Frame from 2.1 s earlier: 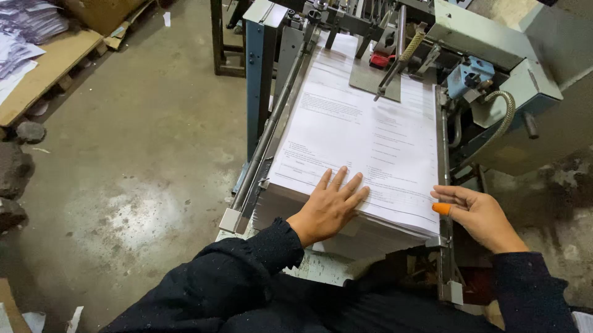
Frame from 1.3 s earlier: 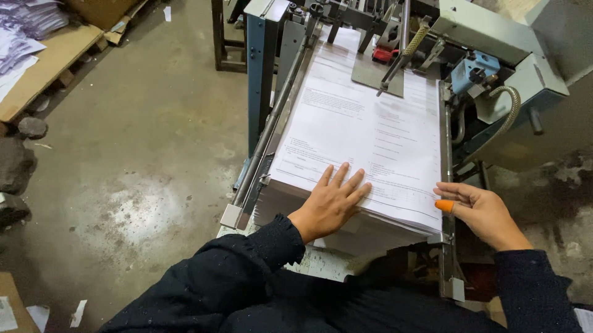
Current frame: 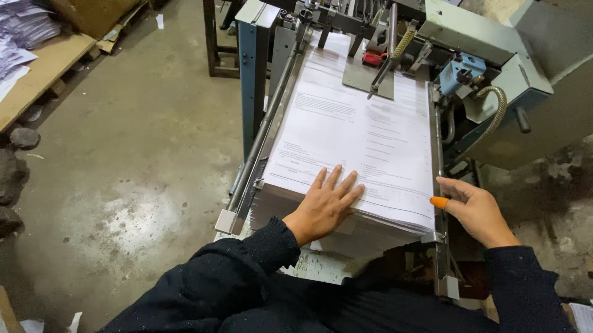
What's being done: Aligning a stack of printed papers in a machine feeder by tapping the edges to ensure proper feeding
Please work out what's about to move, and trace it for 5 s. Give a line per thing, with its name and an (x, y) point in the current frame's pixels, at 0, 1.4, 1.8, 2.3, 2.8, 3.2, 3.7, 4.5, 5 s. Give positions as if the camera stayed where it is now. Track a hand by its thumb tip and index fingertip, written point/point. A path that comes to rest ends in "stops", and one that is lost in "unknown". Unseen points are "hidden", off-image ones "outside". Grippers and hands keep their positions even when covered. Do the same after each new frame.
left hand: (352, 208)/(363, 185) (353, 208)/(361, 186) (354, 208)/(360, 186) (345, 216)/(371, 195) (359, 220)/(377, 201) (367, 233)/(388, 214) (366, 224)/(383, 208) (367, 226)/(385, 207) (370, 236)/(391, 215)
right hand: (438, 202)/(437, 179) (434, 203)/(435, 182) (434, 203)/(436, 182) (433, 207)/(453, 188) (426, 218)/(450, 204) (408, 210)/(437, 202) (422, 218)/(442, 200) (425, 218)/(440, 202) (415, 211)/(435, 203)

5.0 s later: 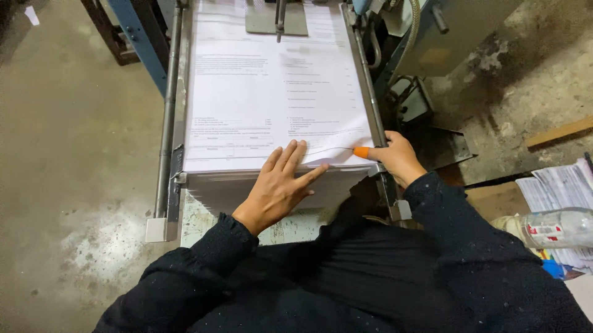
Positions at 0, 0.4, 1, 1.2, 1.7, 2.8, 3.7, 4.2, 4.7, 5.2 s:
left hand: (314, 192)/(327, 165) (312, 188)/(325, 161) (313, 188)/(322, 158) (315, 194)/(327, 160) (315, 190)/(327, 160) (321, 197)/(329, 163) (322, 198)/(329, 162) (323, 198)/(329, 163) (325, 198)/(330, 161) (325, 203)/(332, 163)
right hand: (354, 151)/(373, 136) (373, 153)/(383, 135) (363, 156)/(374, 136) (363, 156)/(374, 137) (357, 157)/(373, 137) (361, 155)/(379, 138) (356, 158)/(384, 132) (353, 155)/(377, 133) (353, 152)/(374, 130) (359, 154)/(381, 135)

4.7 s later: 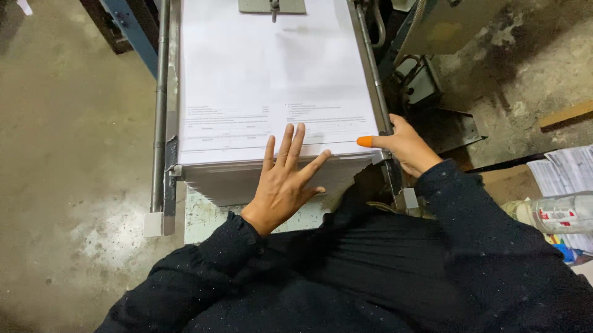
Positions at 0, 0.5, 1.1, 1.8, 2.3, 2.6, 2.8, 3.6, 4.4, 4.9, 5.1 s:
right hand: (355, 141)/(378, 116) (361, 143)/(385, 121) (366, 142)/(382, 120) (362, 144)/(374, 124) (366, 145)/(374, 123) (360, 144)/(374, 126) (363, 143)/(375, 128) (368, 145)/(375, 127) stops

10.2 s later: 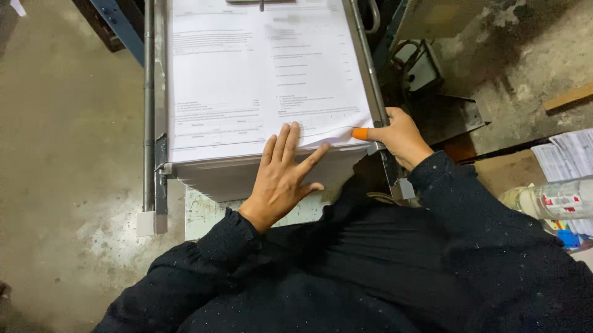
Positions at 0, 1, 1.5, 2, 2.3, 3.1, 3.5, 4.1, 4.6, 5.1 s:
stack of printed paper sheets: (264, 68) (261, 70) (260, 67) (257, 68) (254, 62) (252, 59) (251, 64) (261, 65) stops
left hand: (322, 188)/(328, 144) (325, 193)/(329, 143) (320, 186)/(325, 143) (313, 187)/(311, 151) (313, 186)/(306, 153) (310, 189)/(312, 149) (304, 188)/(313, 148) (313, 185)/(321, 142) (320, 182)/(322, 140) (322, 189)/(324, 143)
right hand: (354, 134)/(369, 113) (348, 135)/(366, 117) (359, 132)/(364, 115) (287, 124)/(266, 117) (272, 90)/(267, 91) (283, 103)/(277, 104) (364, 118)/(375, 83) (371, 135)/(390, 106) (363, 131)/(387, 109) (354, 132)/(377, 110)

